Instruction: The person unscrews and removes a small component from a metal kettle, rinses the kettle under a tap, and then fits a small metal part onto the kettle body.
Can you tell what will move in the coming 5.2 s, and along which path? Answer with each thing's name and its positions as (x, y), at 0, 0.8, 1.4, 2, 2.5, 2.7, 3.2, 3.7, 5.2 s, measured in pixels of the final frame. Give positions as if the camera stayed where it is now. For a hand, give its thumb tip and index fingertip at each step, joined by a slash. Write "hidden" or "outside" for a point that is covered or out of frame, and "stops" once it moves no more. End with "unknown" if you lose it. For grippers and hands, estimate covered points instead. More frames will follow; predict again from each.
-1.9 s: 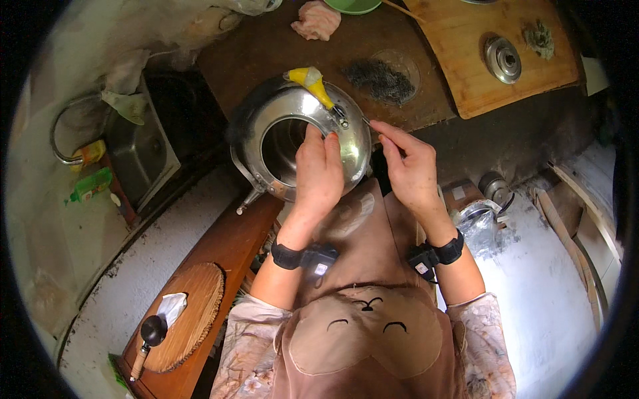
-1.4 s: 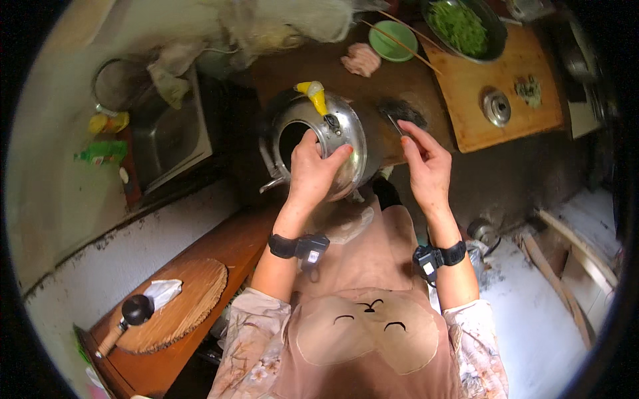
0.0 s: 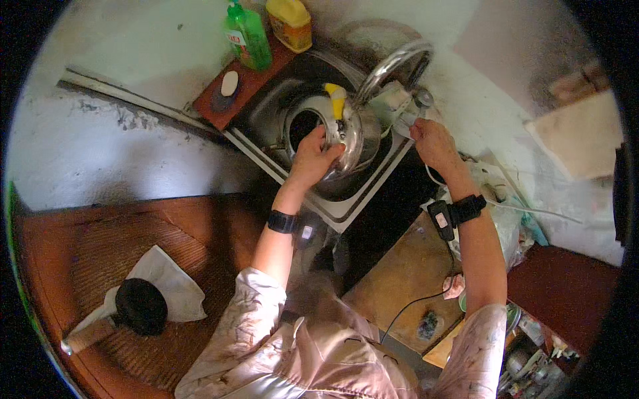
steel kettle with black and yellow handle: (327, 135) (325, 135) (334, 132) (325, 124) (320, 120) (321, 122) (324, 126) (328, 129) (351, 166)
small thin metal blade: (407, 122) (382, 133) (360, 143) (350, 139) (363, 125) (370, 123) (370, 125) hidden hidden
left hand: (341, 146)/(337, 131) (343, 150)/(342, 136) (343, 145)/(348, 132) (339, 142)/(341, 122) (331, 137)/(334, 113) (330, 133)/(334, 114) (349, 123)/(339, 123) (356, 142)/(349, 141) (379, 185)/(372, 174)
right hand: (413, 125)/(417, 129) (368, 137)/(357, 119) (362, 146)/(365, 138) (358, 138)/(364, 138) (364, 132)/(361, 125) (369, 128)/(366, 123) (366, 123)/(372, 125) (370, 119)/(372, 128) (387, 202)/(381, 210)

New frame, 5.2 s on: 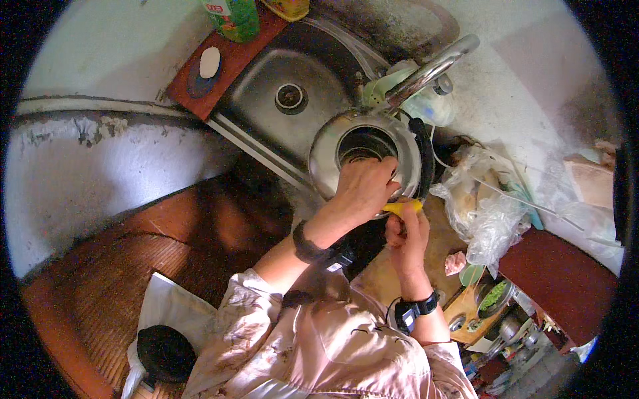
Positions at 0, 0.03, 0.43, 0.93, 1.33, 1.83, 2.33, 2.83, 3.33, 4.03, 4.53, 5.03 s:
steel kettle with black and yellow handle: (366, 162) (366, 162) (370, 164) (369, 169) (371, 172) (371, 170) (338, 186) (325, 193) (344, 191) (314, 190) (359, 226) (399, 273)
small thin metal blade: hidden hidden hidden hidden hidden hidden hidden hidden (376, 123) (418, 146) (448, 164) (451, 268)
left hand: (397, 182)/(389, 170) (396, 183)/(389, 169) (396, 191)/(393, 174) (393, 199)/(391, 186) (376, 176)/(385, 161) (327, 176)/(346, 171) (307, 200)/(333, 199) (271, 170)/(263, 143) (334, 212)/(342, 165) (345, 209)/(334, 164) (360, 251)/(355, 192) (396, 299)/(414, 272)
right hand: (408, 201)/(399, 208) (408, 201)/(400, 207) (408, 203)/(403, 201) (394, 226)/(400, 219) (366, 245)/(385, 231) (417, 191)/(418, 185) (372, 116)/(378, 113) (368, 125)/(369, 123) (358, 129)/(361, 123) (410, 76)/(411, 68) (442, 157)/(442, 152) (449, 275)/(443, 266)

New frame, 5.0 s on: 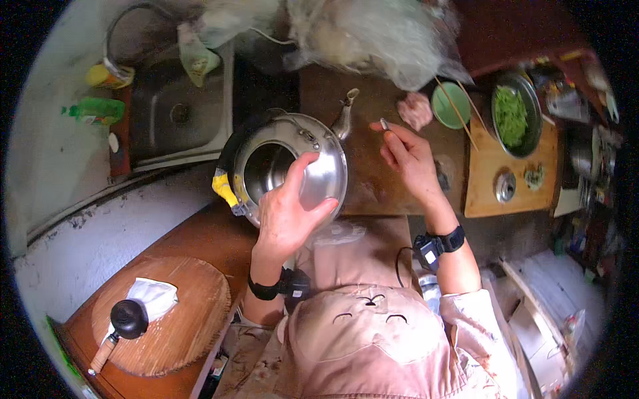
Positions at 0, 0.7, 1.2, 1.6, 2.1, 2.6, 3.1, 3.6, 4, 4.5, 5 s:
steel kettle with black and yellow handle: (287, 172) (334, 195) (330, 194) (334, 192) (333, 192) (331, 194) (331, 194) (332, 194) (329, 192) stops
small thin metal blade: (384, 125) (410, 184) (410, 180) (413, 177) (419, 178) (409, 177) (411, 174) (407, 174) (406, 175) (403, 186) (395, 176)
left hand: (326, 205)/(311, 159) (358, 233)/(367, 201) (391, 189)/(396, 166) (387, 182)/(401, 167) (382, 182)/(400, 166) (387, 182)/(398, 168) (386, 180)/(397, 166) (383, 182)/(401, 166) (381, 182)/(398, 166) (375, 183)/(391, 168) (379, 182)/(390, 163)
right hand: (389, 135)/(374, 131) (411, 192)/(407, 185) (413, 190)/(416, 181) (412, 190)/(416, 179) (419, 191)/(421, 180) (411, 191)/(414, 179) (412, 188)/(414, 177) (407, 188)/(410, 177) (405, 187)/(408, 180) (403, 196)/(397, 190) (396, 189)/(400, 176)

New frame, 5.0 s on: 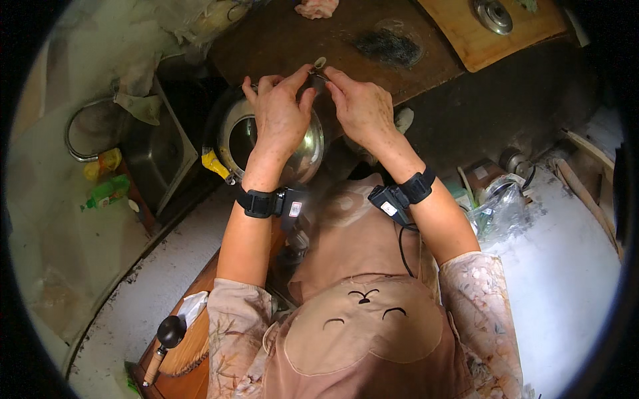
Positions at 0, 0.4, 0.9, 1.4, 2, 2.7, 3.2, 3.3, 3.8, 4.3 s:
steel kettle with black and yellow handle: (268, 138) (263, 141) (264, 146) (265, 141) (259, 129) (261, 119) (257, 123) (255, 119) (254, 121) (254, 126)
small thin metal blade: (321, 73) (339, 65) (310, 77) (315, 77) (344, 118) (336, 134) (338, 146) (338, 139) (335, 149) (326, 143)
left hand: (311, 91)/(309, 66) (307, 96)/(305, 72) (300, 80)/(296, 67) (299, 83)/(297, 73) (342, 159)/(334, 151) (333, 140)/(346, 142) (332, 148)/(344, 143) (332, 145)/(346, 141) (327, 149)/(340, 141) (328, 160)/(314, 146)
right hand: (331, 85)/(329, 70) (352, 77)/(343, 60) (308, 86)/(301, 71) (317, 85)/(304, 71) (351, 118)/(352, 134) (344, 126)/(353, 139) (345, 139)/(359, 153) (344, 134)/(360, 150) (342, 143)/(349, 162) (332, 136)/(343, 157)

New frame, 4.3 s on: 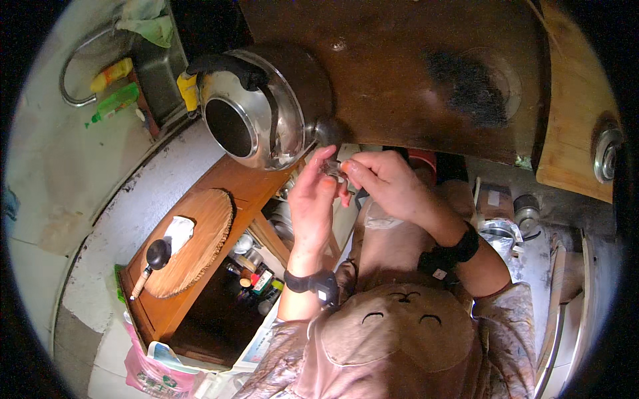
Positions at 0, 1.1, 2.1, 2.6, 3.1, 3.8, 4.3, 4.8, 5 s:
steel kettle with black and yellow handle: (264, 106) (260, 97) (264, 92) (265, 89) (260, 90) (247, 96) stops
small thin metal blade: (335, 166) (329, 176) (345, 163) (337, 168) (336, 168) (345, 158) (361, 148) (361, 143) (359, 150)
left hand: (332, 177)/(326, 149) (327, 175)/(333, 165) (331, 166)/(334, 145) (326, 165)/(331, 152) (332, 166)/(336, 154) (349, 166)/(354, 145) (357, 160)/(354, 134) stops
right hand: (344, 165)/(347, 184) (340, 177)/(339, 193) (357, 168)/(351, 188) (349, 173)/(340, 191) (353, 169)/(356, 187) (359, 166)/(377, 169) (373, 147)/(382, 151) (364, 144)/(382, 148) (363, 150)/(382, 154)

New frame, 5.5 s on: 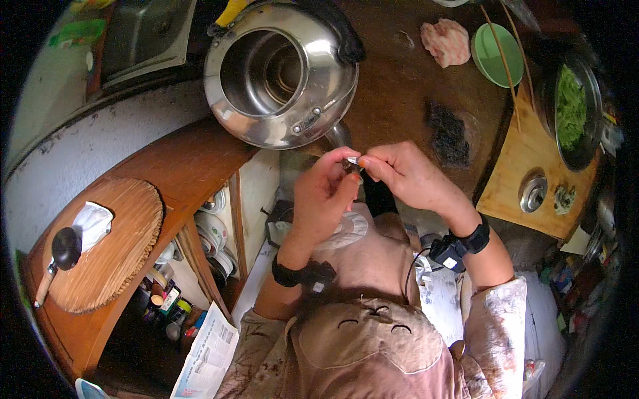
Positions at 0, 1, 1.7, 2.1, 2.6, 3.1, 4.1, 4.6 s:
steel kettle with black and yellow handle: (282, 75) (285, 75) (287, 76) (289, 76) (291, 77) (297, 68) (289, 65) (291, 61)
small thin metal blade: (352, 160) (353, 165) (363, 166) (353, 175) (343, 172) (367, 162) (356, 123) (357, 121)
left hand: (350, 176)/(353, 152) (354, 182)/(352, 158) (337, 187)/(334, 157) (342, 184)/(343, 161) (335, 192)/(325, 169) (357, 182)/(351, 171) (305, 135)/(296, 95) (307, 134)/(301, 95)
right hand: (362, 160)/(372, 174) (360, 164)/(376, 184) (372, 168)/(379, 183) (362, 181)/(370, 186) (354, 171)/(359, 180) (370, 168)/(371, 186) (367, 127)/(376, 126) (364, 128)/(370, 128)

